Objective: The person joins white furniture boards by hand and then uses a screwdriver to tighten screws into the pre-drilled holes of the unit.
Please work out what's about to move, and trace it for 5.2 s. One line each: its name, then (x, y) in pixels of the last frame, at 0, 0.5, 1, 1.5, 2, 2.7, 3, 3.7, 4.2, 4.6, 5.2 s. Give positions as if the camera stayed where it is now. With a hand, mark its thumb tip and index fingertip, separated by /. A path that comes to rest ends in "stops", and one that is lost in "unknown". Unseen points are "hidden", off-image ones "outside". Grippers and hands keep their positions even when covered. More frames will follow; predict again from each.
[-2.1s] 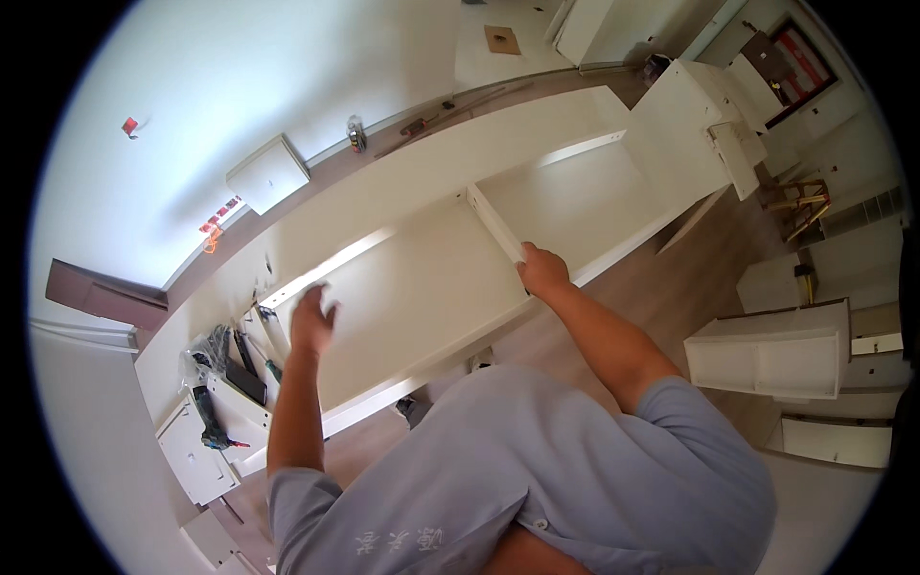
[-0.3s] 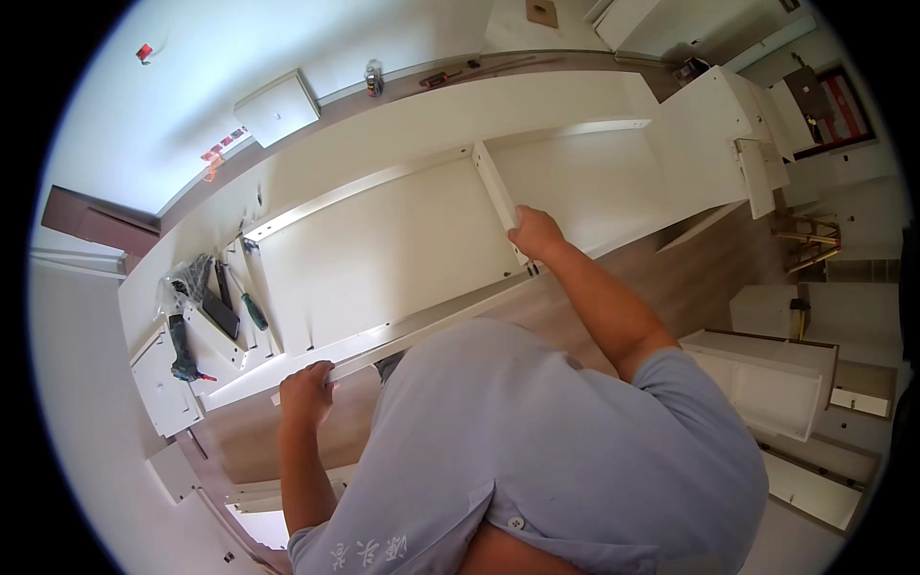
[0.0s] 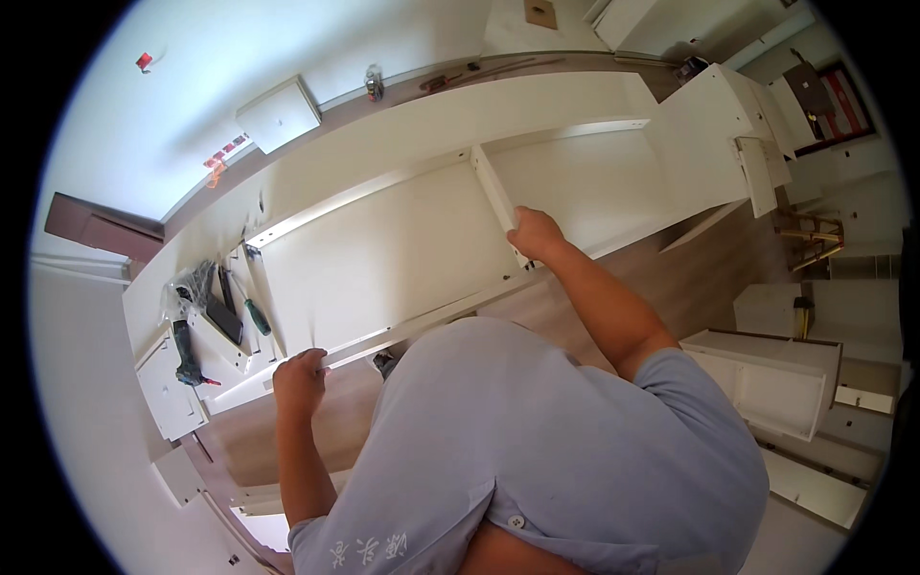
green-handled screwdriver: (253, 310) (253, 310) (253, 310) (253, 310) (253, 310) (253, 310) (253, 310) (253, 310) (253, 310) (253, 310) (278, 312)
long narrow white side board: (496, 287) (498, 281) (498, 266) (498, 265) (500, 268) (503, 276) (500, 282) (489, 291) stops
left hand: (328, 373)/(322, 358) (323, 358)/(318, 344) (312, 336)/(309, 322) (320, 330)/(317, 319) (318, 331)/(316, 320) (344, 339)/(336, 330) (357, 346)/(351, 337) (324, 342)/(321, 335) (197, 297)/(199, 289) (211, 302)/(210, 293) (207, 296)/(207, 293)
right hand: (513, 234)/(519, 225) (560, 230)/(566, 213) (582, 233)/(612, 224) (577, 238)/(586, 229) (576, 241)/(582, 233) (573, 241)/(578, 232) (586, 241)/(588, 233) (489, 277)/(490, 259) (334, 341)/(330, 327) (276, 337)/(279, 312) (300, 336)/(304, 313)

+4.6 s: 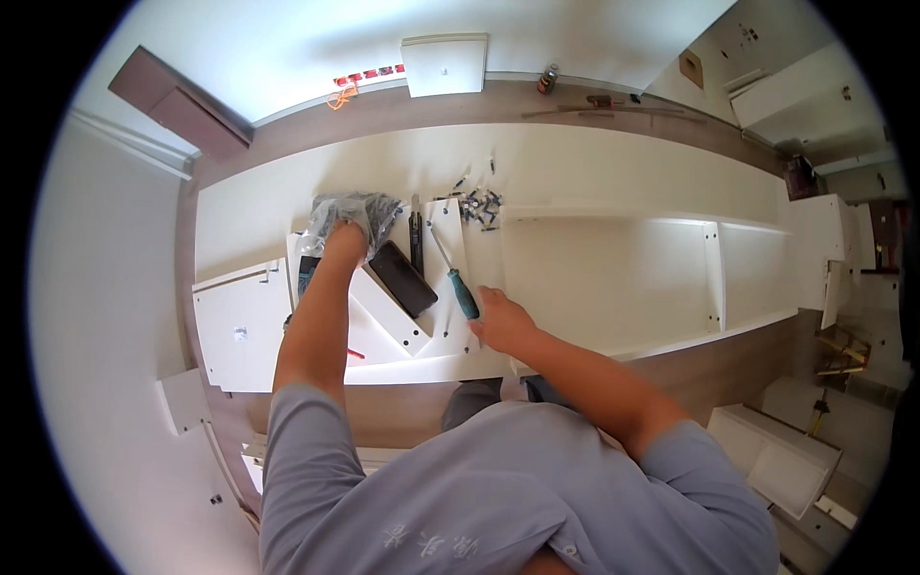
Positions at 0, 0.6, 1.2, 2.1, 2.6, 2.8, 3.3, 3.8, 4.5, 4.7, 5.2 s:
green-handled screwdriver: (459, 285) (520, 302) (592, 320) (553, 322) (576, 322) (571, 324) (577, 320) (551, 292) (537, 276) (543, 272) (535, 273)
handful of small dark cam-lock screws: hidden hidden (344, 238) (474, 285) (500, 288) (516, 286) (510, 282) (521, 238) (509, 279) (508, 278) (503, 291)
left hand: (354, 244)/(352, 232) (357, 236)/(355, 232) (336, 234)/(336, 226) (476, 270)/(483, 269) (510, 280)/(511, 280) (524, 281)/(524, 280) (517, 272)/(519, 271) (527, 223)/(529, 229) (510, 271)/(513, 277) stops
right hand: (475, 322)/(483, 294) (525, 333)/(527, 307) (591, 353)/(593, 325) (571, 349)/(561, 322) (586, 347)/(579, 320) (580, 345)/(580, 317) (584, 345)/(583, 318) (545, 319)/(549, 311) (532, 297)/(534, 293) (540, 286)/(541, 285) (522, 287)/(523, 284)

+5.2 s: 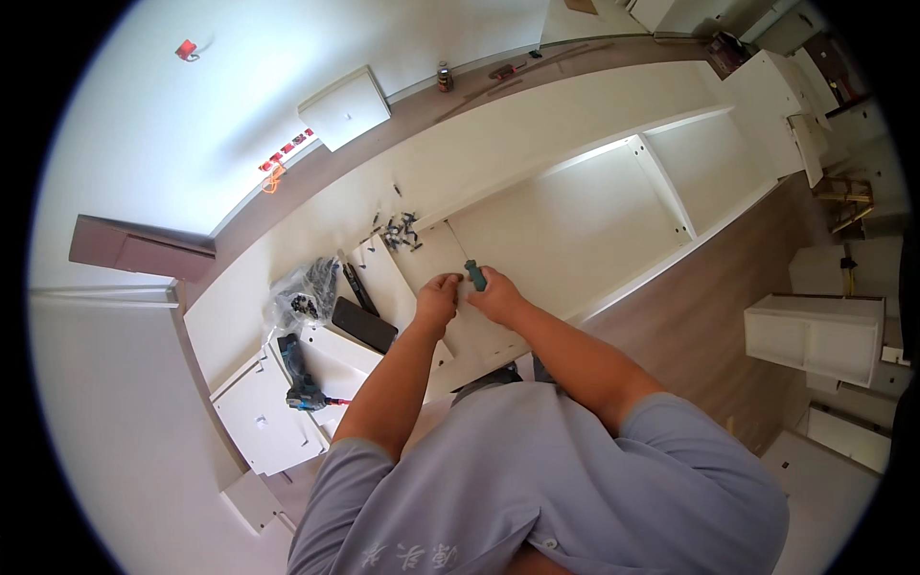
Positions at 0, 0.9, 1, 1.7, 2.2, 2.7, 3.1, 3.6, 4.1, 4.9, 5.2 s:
green-handled screwdriver: (471, 267) (534, 320) (541, 314) (588, 276) (605, 281) (591, 286) (584, 288) (590, 288) (580, 289) (568, 296) (565, 289)
handful of small dark cam-lock screws: (453, 295) (448, 324) (453, 324) (491, 308) (516, 299) (496, 308) (480, 313) (483, 313) (487, 309) (499, 326) (502, 321)
left hand: (455, 275)/(463, 279) (443, 307)/(455, 302) (449, 308)/(460, 303) (485, 293)/(495, 292) (515, 282)/(515, 285) (490, 286)/(499, 287) (478, 304)/(481, 287) (480, 311)/(482, 294) (487, 301)/(484, 290) (501, 304)/(497, 313) (514, 316)/(505, 320)
right hand: (466, 285)/(469, 281) (555, 340)/(545, 323) (563, 335)/(551, 318) (612, 294)/(597, 279) (624, 301)/(613, 286) (612, 304)/(599, 291) (607, 306)/(593, 291) (611, 308)/(600, 292) (603, 304)/(588, 289) (597, 301)/(578, 292) (593, 286)/(571, 283)

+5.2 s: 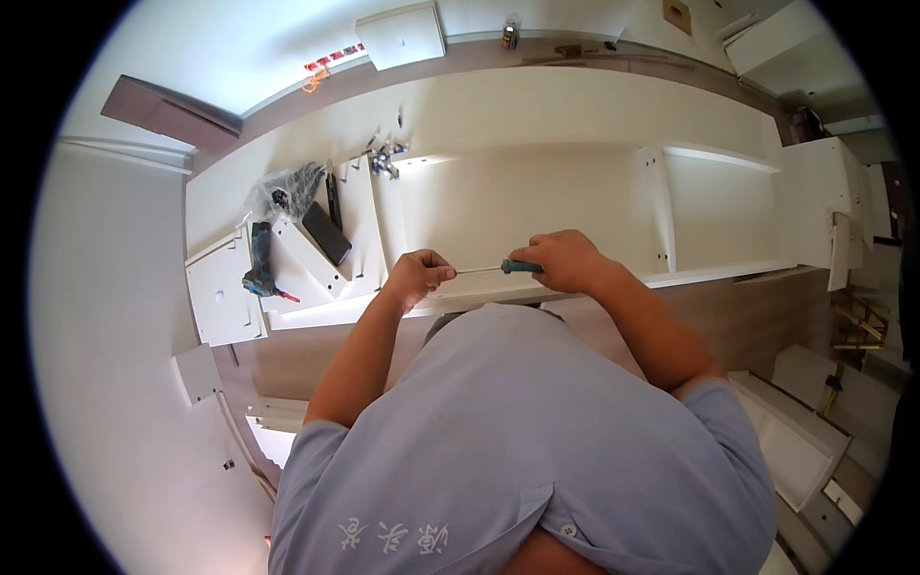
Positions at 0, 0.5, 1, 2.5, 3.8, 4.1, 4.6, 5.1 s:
green-handled screwdriver: (510, 266) (503, 261) (482, 240) (444, 246) (558, 255) (622, 250) (685, 241) (654, 221)
handful of small dark cam-lock screws: (443, 273) (439, 275) hidden hidden (453, 295) (546, 287) (615, 271) (629, 265)
left hand: (456, 273)/(446, 273) (454, 286)/(446, 280) (453, 277)/(449, 275) (403, 296)/(401, 300) (455, 292)/(461, 285) (545, 289)/(546, 282) (617, 274)/(614, 269) (633, 274)/(626, 271)
right hand: (540, 274)/(519, 262) (519, 257)/(517, 240) (482, 214)/(489, 202) (433, 204)/(432, 199) (601, 205)/(600, 212) (668, 205)/(665, 207) (715, 207)/(711, 206) (654, 194)/(653, 175)

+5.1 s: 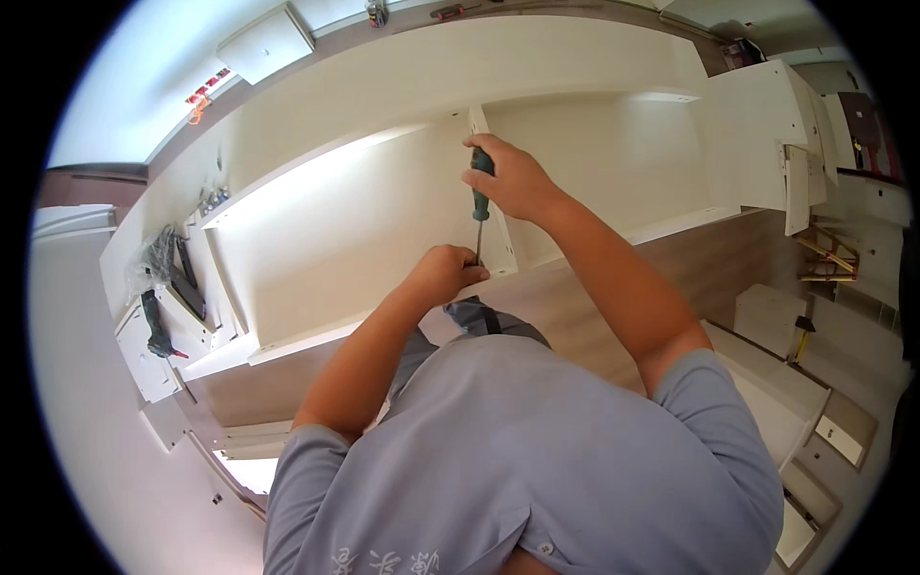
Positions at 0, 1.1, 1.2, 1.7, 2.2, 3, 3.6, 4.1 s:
green-handled screwdriver: (480, 208) (474, 213) (471, 213) (467, 212) (419, 170) (469, 245) (482, 249) (467, 210)
handful of small dark cam-lock screws: (473, 263) hidden hidden hidden (358, 272) (377, 269) (390, 245) (429, 164)
left hand: (478, 274)/(473, 270) (384, 277)/(383, 277) (384, 278)/(383, 277) (382, 277)/(381, 277) (365, 267)/(365, 263) (371, 248)/(378, 246) (394, 230)/(395, 231) (431, 142)/(437, 152)
right hand: (470, 173)/(474, 145) (446, 185)/(457, 165) (445, 182)/(444, 162) (421, 165)/(420, 170) (413, 176)/(423, 175) (527, 224)/(513, 223) (519, 262)/(515, 241) (483, 242)/(479, 229)

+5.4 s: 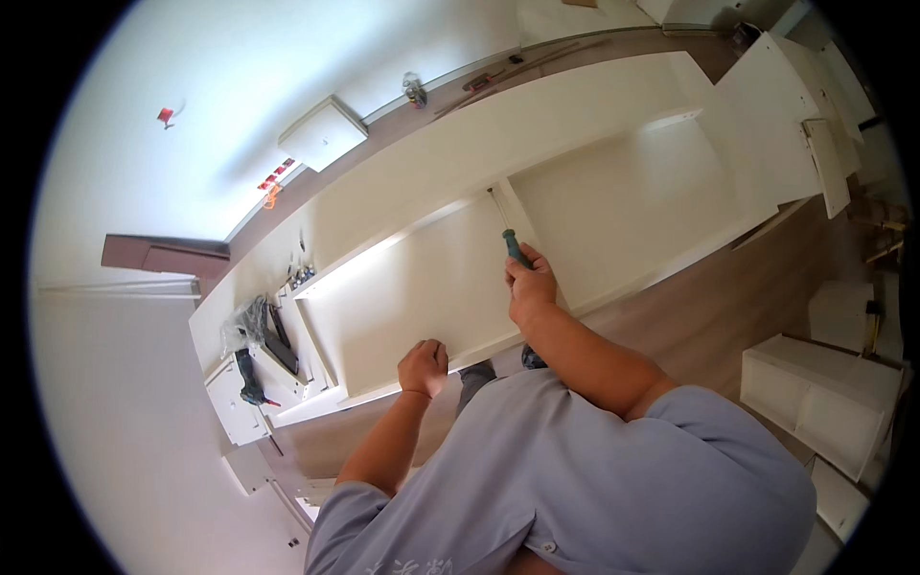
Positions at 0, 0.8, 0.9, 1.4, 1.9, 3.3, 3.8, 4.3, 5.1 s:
green-handled screwdriver: (510, 240) (502, 238) (503, 240) (499, 242) (595, 378) (702, 236) (701, 174) (692, 159) (687, 158)
handful of small dark cam-lock screws: hidden hidden hidden (433, 343) (430, 376) (655, 216) (627, 237) hidden hidden
left hand: (441, 348)/(439, 351) (440, 347)/(438, 350) (441, 347)/(439, 351) (432, 345)/(433, 342) (419, 360)/(423, 354) (651, 201)/(653, 201) (638, 228)/(624, 230) (618, 250)/(605, 265) (617, 252)/(605, 265)
right hand: (508, 255)/(518, 247) (503, 249)/(501, 255) (495, 251)/(502, 248) (486, 260)/(488, 249) (586, 407)/(589, 377) (714, 257)/(707, 238) (709, 190)/(702, 178) (698, 168)/(696, 170) (688, 163)/(686, 165)

